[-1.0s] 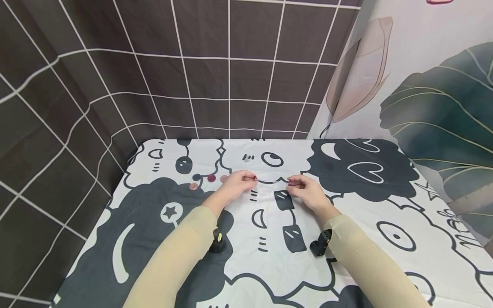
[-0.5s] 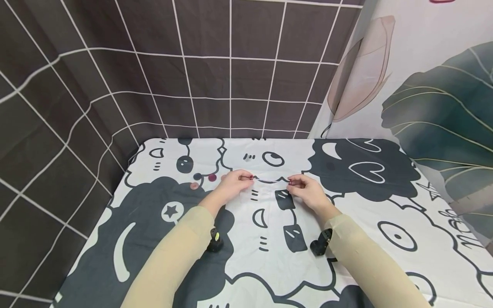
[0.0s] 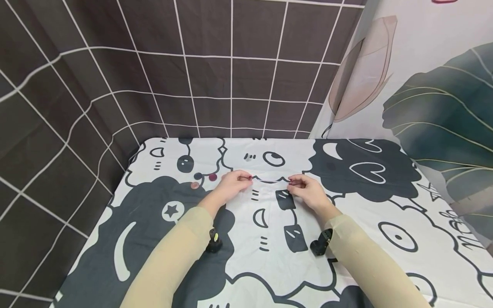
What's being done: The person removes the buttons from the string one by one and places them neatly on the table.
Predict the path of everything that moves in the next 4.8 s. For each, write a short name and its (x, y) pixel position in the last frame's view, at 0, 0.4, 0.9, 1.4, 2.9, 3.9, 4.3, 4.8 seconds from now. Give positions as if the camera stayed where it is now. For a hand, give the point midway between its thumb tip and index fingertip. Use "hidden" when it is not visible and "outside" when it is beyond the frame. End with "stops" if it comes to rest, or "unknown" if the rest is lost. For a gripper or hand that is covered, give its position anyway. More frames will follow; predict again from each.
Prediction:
red button: (250, 178) (247, 177) (245, 178) (243, 178) (232, 176) (223, 173) (224, 175) (218, 177)
left hand: (255, 180) (252, 180) (250, 180) (247, 180) (236, 177) (228, 174) (227, 177) (221, 179)

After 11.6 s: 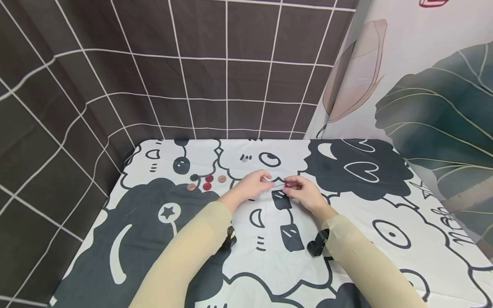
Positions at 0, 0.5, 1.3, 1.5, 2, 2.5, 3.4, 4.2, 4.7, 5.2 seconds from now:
red button: (287, 184) (287, 185) (285, 184) (284, 184) (282, 184) (281, 183) (274, 181) (269, 181) (265, 180) (261, 178)
left hand: (277, 181) (284, 183) (289, 186) (289, 187) (286, 185) (285, 185) (279, 183) (273, 182) (269, 180) (265, 180)

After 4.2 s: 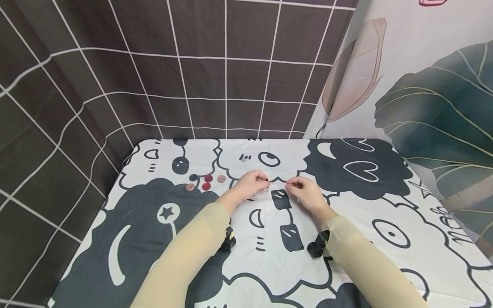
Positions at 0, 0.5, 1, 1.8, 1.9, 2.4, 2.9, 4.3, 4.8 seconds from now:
red button: (268, 181) (265, 180) (261, 178) (252, 177) (251, 177) (247, 177) (244, 176) (226, 175) (221, 179)
thin white string: (276, 181) (275, 181) (273, 181) (270, 179) (269, 180) (269, 180) (267, 180) (265, 187) (266, 187)
left hand: (272, 182) (269, 180) (264, 179) (255, 179) (255, 179) (251, 179) (248, 178) (229, 176) (225, 181)

